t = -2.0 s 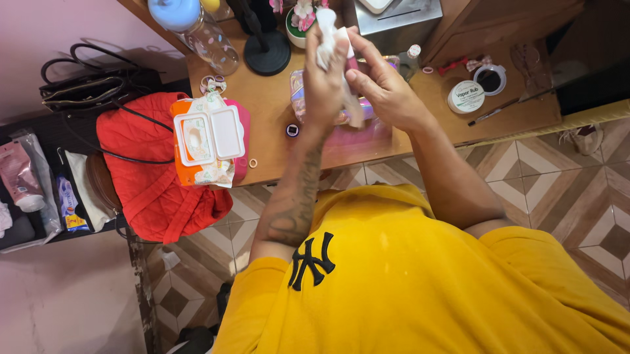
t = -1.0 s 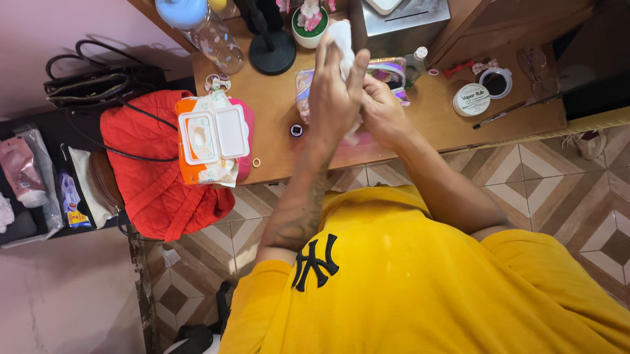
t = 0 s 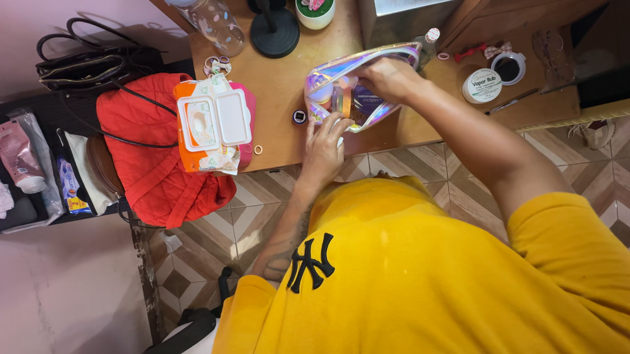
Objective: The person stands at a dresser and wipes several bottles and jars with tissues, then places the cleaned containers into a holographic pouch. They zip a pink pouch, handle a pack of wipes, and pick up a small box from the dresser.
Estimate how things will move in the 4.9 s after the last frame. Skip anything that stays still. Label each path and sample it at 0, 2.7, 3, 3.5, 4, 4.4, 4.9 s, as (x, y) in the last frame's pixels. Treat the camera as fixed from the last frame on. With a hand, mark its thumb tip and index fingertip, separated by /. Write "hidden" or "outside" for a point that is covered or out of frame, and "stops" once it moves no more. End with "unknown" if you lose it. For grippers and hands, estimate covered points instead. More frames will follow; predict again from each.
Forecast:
white wet wipe: (340, 142) (534, 87) (521, 94) (505, 97) (503, 104) (491, 113) outside
left hand: (340, 141)/(351, 121) (552, 81)/(562, 55) (539, 89)/(549, 63) (521, 91)/(533, 69) (520, 100)/(530, 77) (509, 106)/(516, 81) outside
right hand: (360, 83)/(351, 73) outside outside outside outside outside outside

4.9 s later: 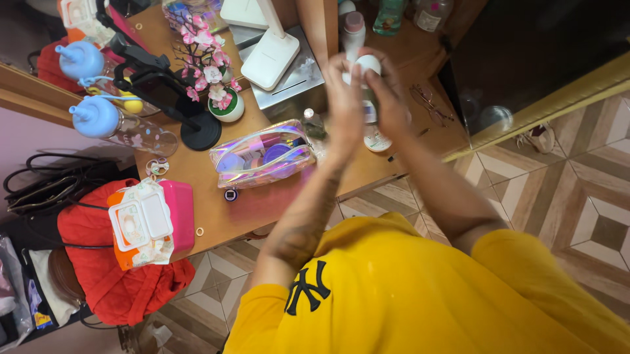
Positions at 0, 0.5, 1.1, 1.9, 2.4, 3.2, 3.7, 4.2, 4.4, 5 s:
white wet wipe: (348, 78) (349, 71) (367, 103) (338, 62) (279, 112) (222, 200) (215, 203) (228, 204) (225, 198) (226, 197)
roll-on deodorant with blue label: (368, 79) (355, 97) (384, 90) (350, 95) (290, 141) (243, 160) (259, 142) (269, 142) (265, 139) (265, 136)
left hand: (355, 66)/(351, 61) (365, 89)/(344, 54) (383, 115)/(381, 97) (341, 94)/(336, 76) (271, 115)/(273, 115) (230, 202)/(224, 185) (223, 203)/(220, 190) (234, 204)/(232, 192) (229, 197)/(226, 185) (229, 197)/(227, 187)
right hand: (368, 74)/(368, 54) (364, 75)/(346, 69) (389, 41)/(374, 60) (352, 106)/(345, 74) (294, 125)/(284, 135) (241, 165)/(236, 150) (258, 148)/(250, 137) (262, 148)/(263, 132) (261, 142)/(255, 129) (256, 160)/(262, 143)

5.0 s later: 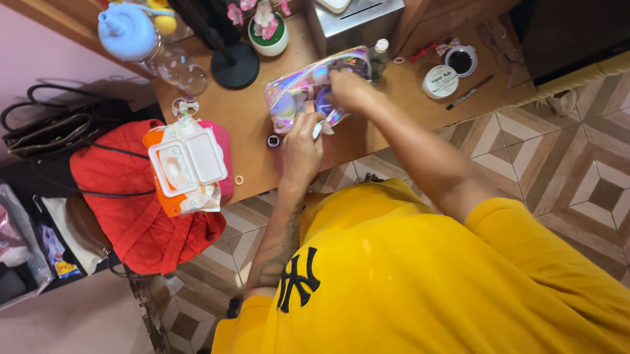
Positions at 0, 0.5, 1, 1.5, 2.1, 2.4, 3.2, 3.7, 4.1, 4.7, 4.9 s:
white wet wipe: (320, 130) (292, 120) (300, 124) (425, 91) (440, 73) (412, 99) (358, 73) (353, 56) (349, 85) (348, 120) (302, 112)
white Vapor Rub jar: (440, 82) (440, 82) (441, 86) (431, 89) (434, 82) (429, 80) (361, 76) (365, 76) (368, 76) (364, 106) (344, 56)
left hand: (322, 131)/(324, 119) (300, 122)/(287, 106) (308, 107)/(291, 87) (423, 99)/(411, 71) (457, 37)/(456, 22) (474, 99)/(461, 58) (362, 71)/(326, 33) (356, 65)/(327, 28) (358, 89)/(333, 64) (332, 82)/(338, 64) (300, 123)/(300, 102)
right hand: (328, 97)/(334, 78) (376, 115)/(372, 93) (442, 75)/(453, 47) (455, 81)/(454, 64) (508, 50)/(459, 54) (485, 37)/(437, 47) (370, 66)/(332, 46) (364, 69)/(320, 57) (392, 61)/(362, 41) (376, 89)/(353, 79) (352, 73)/(343, 44)

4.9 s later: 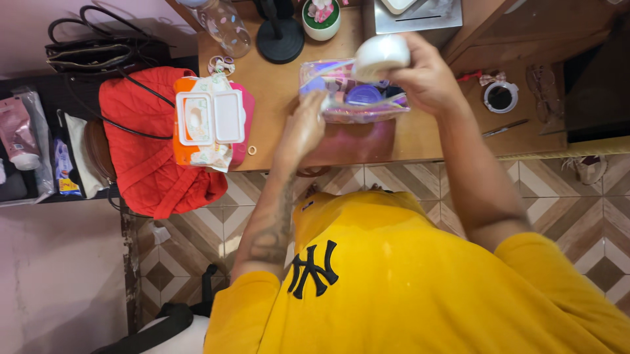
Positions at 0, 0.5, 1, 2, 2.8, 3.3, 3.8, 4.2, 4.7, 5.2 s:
white wet wipe: (326, 102) (320, 113) (318, 102) (468, 132) (496, 105) (545, 88) (597, 40) (505, 40) (403, 65) (316, 91)
white Vapor Rub jar: (382, 57) (343, 69) (341, 77) (337, 83) stops
white powder bottle with pink cap: hidden hidden hidden hidden outside outside (570, 35) (549, 88) (437, 50) (340, 63)
left hand: (321, 112)/(326, 91) (322, 119)/(325, 103) (326, 109)/(320, 97) (468, 133)/(482, 100) (489, 118)/(491, 105) (538, 92)/(531, 77) (607, 51)/(605, 39) (508, 19)/(513, 23) (432, 112)/(441, 79) (299, 47)/(327, 44)
right hand: (384, 75)/(383, 43) (343, 81)/(343, 59) (345, 87)/(337, 62) (568, 101)/(593, 77) outside (565, 6)/outside (531, 91)/(563, 52) (523, 110)/(533, 35) (484, 25)/(439, 6) (355, 60)/(355, 28)

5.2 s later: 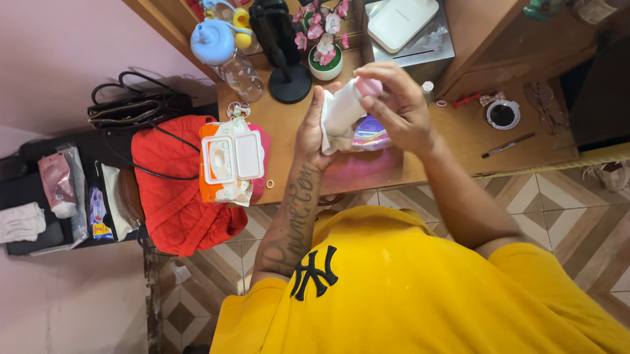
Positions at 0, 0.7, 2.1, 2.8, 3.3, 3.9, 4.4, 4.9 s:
white wet wipe: (329, 126) (328, 90) (321, 146) (317, 146) (330, 144) (428, 136) (467, 164) (540, 68)
holographic pouch: (366, 130) (366, 130) (356, 118) (354, 117) (349, 118) (367, 113) stops
white powder bottle with pink cap: (349, 103) (345, 108) (339, 116) (339, 136) (348, 136) (361, 135) stops
left hand: (313, 91)/(336, 87) (308, 105)/(315, 96) (326, 150)/(328, 136) (327, 148)/(325, 138) (332, 149)/(332, 132) (426, 125)/(429, 106) (450, 141)/(460, 126) (551, 107)/(558, 67)
right hand: (362, 100)/(360, 76) (351, 76)/(367, 90) (344, 118)/(348, 103) (353, 138)/(356, 130) (345, 146)/(341, 136) (553, 64)/(564, 47) outside (517, 97)/(517, 72)

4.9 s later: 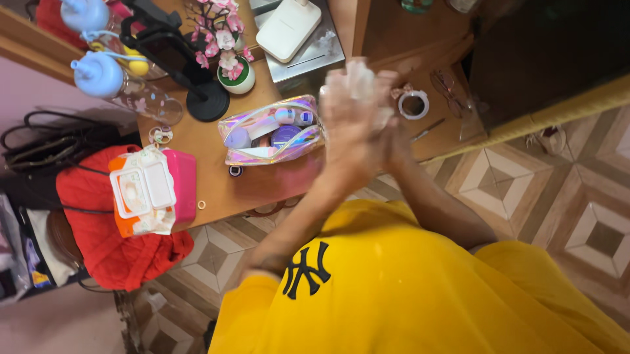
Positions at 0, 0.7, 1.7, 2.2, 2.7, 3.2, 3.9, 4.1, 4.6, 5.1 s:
white wet wipe: (360, 82) (269, 101) (246, 146) (248, 146) (234, 136) (221, 116) (257, 165) (258, 166) (255, 165) (249, 153)
pale roll-on bottle with white cap: hidden hidden (246, 114) (260, 128) (257, 134) (253, 136) (273, 130) (279, 136) hidden hidden
left hand: (378, 115)/(375, 79) (285, 123)/(288, 93) (248, 137)/(236, 117) (253, 134)/(247, 114) (240, 126)/(238, 129) (223, 109)/(235, 109) (248, 171)/(261, 157) (247, 173)/(262, 160) (247, 168)/(260, 156) (255, 155)/(255, 149)
right hand: (379, 101)/(379, 77) (283, 124)/(276, 100) (255, 122)/(259, 101) (266, 117)/(266, 107) (261, 115)/(273, 123) (251, 149)/(255, 132) (279, 141)/(277, 122) (288, 149)/(285, 126) (285, 149)/(289, 129) (305, 139)/(306, 137)

